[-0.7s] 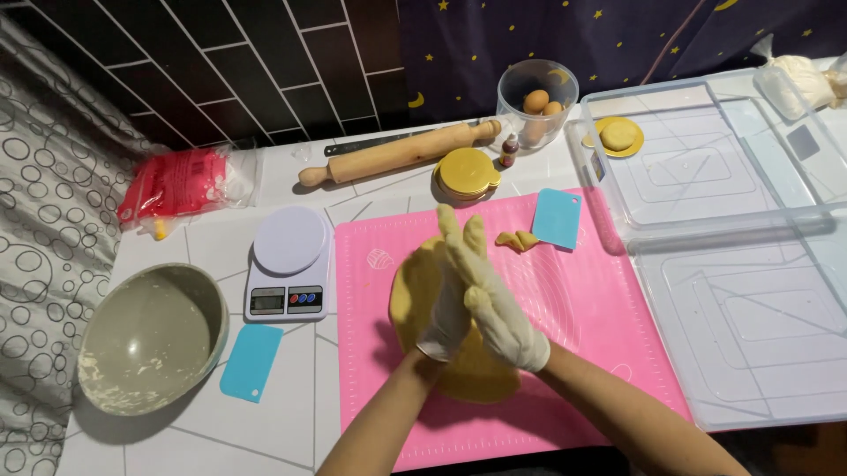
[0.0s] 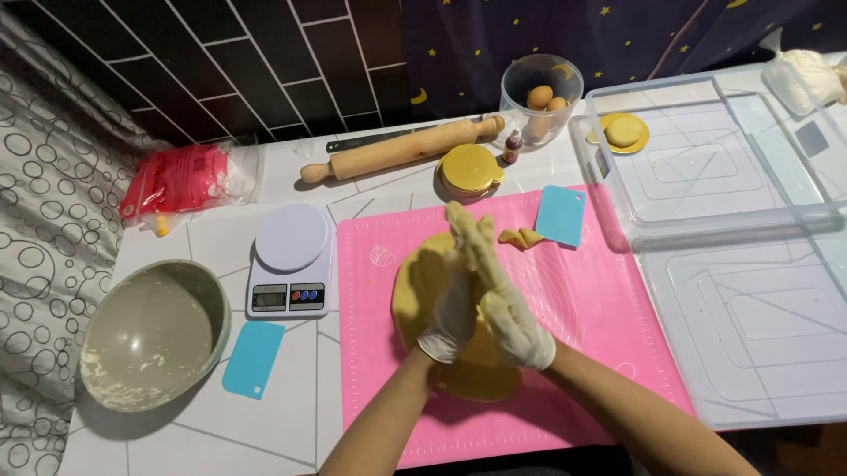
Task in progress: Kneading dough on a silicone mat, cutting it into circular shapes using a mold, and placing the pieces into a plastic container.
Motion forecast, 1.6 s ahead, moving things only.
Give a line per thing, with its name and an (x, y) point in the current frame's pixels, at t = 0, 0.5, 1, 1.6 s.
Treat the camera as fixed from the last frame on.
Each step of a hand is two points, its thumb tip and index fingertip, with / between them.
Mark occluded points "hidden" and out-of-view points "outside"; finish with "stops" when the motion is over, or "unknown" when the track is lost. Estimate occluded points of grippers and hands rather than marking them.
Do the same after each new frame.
small yellow dough ball: (476, 284) (455, 282) (508, 282) (492, 275)
left hand: (467, 243)/(432, 215) (448, 257)/(433, 218) (497, 293)/(488, 233) (481, 273)/(467, 235)
right hand: (476, 289)/(466, 222) (508, 281)/(460, 233) (510, 230)/(496, 199) (493, 257)/(482, 215)

